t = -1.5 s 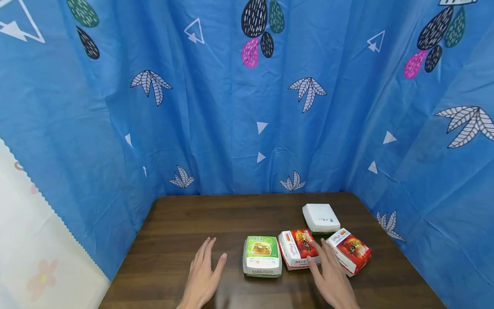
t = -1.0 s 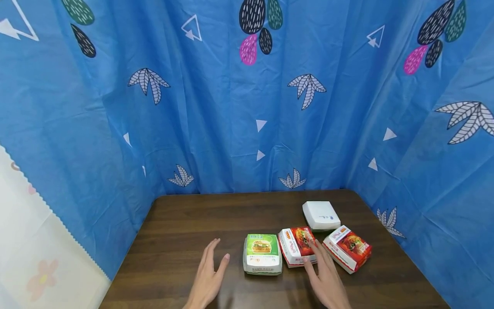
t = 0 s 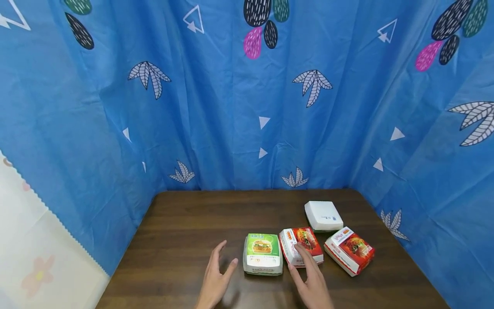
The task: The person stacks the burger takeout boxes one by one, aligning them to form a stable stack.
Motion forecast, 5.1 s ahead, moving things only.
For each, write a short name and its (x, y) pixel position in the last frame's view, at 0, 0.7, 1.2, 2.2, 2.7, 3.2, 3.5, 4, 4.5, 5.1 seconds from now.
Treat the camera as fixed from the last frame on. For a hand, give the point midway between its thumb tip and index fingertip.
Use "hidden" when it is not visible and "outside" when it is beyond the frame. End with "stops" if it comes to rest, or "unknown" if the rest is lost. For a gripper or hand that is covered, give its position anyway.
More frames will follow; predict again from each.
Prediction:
green and white burger box: (263, 254) (262, 254) (262, 254) (259, 253) (259, 254) (259, 255) (259, 257) (257, 262) stops
left hand: (231, 252) (240, 257) (243, 258) (248, 259) (249, 260) (248, 262) (248, 263) (245, 269) stops
right hand: (292, 257) (278, 262) (276, 261) (272, 261) (271, 263) (271, 265) (272, 266) (268, 270) stops

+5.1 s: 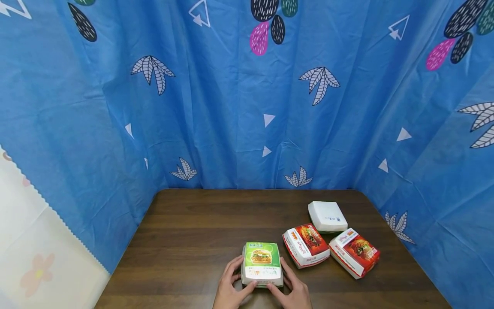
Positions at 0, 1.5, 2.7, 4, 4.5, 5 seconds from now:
right hand: (273, 273) (273, 273) (274, 264) (297, 254) (306, 253) (312, 252)

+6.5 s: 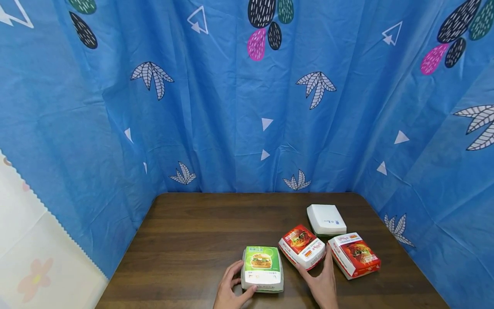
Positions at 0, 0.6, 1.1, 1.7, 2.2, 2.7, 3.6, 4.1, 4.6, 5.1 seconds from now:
red and white burger box: (302, 247) (302, 248) (302, 249) (302, 248) (299, 247) (300, 248) (300, 245) (299, 240) (294, 239) (284, 244)
right hand: (316, 256) (315, 258) (315, 258) (309, 258) (306, 259) (308, 260) (309, 258) (308, 253) (303, 252) (294, 255)

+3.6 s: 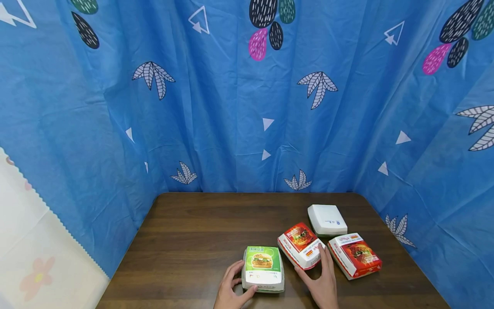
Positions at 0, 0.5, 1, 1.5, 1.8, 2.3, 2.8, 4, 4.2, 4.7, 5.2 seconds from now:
red and white burger box: (301, 245) (300, 240) (295, 239) (284, 244) (279, 248) (273, 251) (273, 253) (268, 256) stops
right hand: (309, 258) (309, 253) (304, 252) (295, 256) (289, 259) (288, 260) (287, 259) (279, 263) stops

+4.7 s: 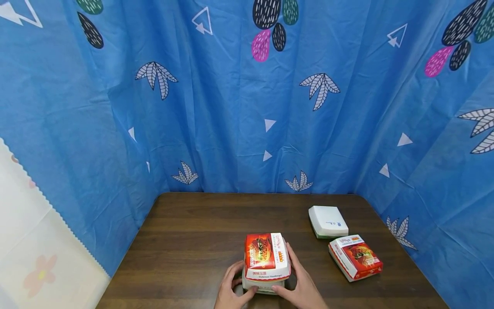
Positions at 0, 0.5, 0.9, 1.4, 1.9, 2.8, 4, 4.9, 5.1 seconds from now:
left hand: (251, 276) (251, 276) (248, 272) (251, 265) (254, 261) stops
right hand: (279, 264) (279, 264) (281, 264) (289, 258) (312, 246) (332, 230) (332, 226) stops

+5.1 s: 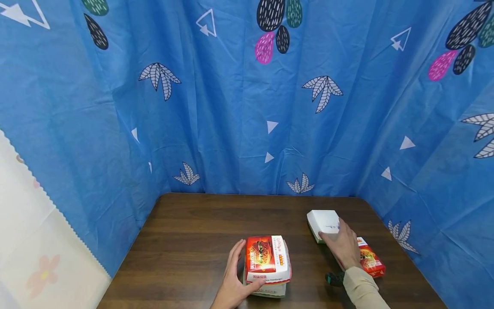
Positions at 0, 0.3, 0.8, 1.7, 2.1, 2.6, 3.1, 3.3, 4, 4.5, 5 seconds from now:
green and white burger box: (324, 226) (320, 227) (315, 228) (309, 229) (307, 235) (309, 234) (309, 232) (310, 232) (309, 228) (308, 220) (295, 226)
right hand: (332, 229) (329, 229) (323, 232) (322, 234) (321, 237) (320, 231) (315, 235) (316, 235) (322, 227) (326, 217) (315, 215)

